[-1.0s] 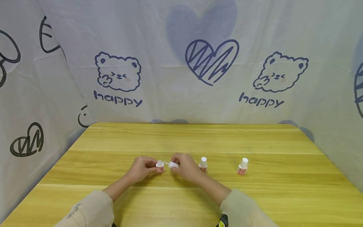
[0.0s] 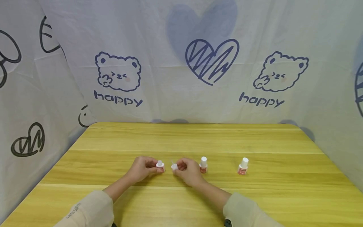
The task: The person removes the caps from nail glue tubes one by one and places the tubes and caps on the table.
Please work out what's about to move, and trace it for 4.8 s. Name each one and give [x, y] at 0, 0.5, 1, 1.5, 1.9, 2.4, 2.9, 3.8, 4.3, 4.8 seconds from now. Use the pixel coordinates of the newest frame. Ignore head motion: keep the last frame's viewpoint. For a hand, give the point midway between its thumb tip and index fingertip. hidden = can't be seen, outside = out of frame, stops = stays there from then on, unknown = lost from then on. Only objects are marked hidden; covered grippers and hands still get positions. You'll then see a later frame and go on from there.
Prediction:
left hand: [161, 165] [161, 165] [162, 165] [162, 165] [162, 166] [162, 164] [161, 154] [186, 152] [196, 160] [200, 164]
right hand: [174, 166] [174, 166] [175, 166] [174, 167] [176, 167] [179, 169] [186, 168] [208, 150] [205, 151] [201, 153]

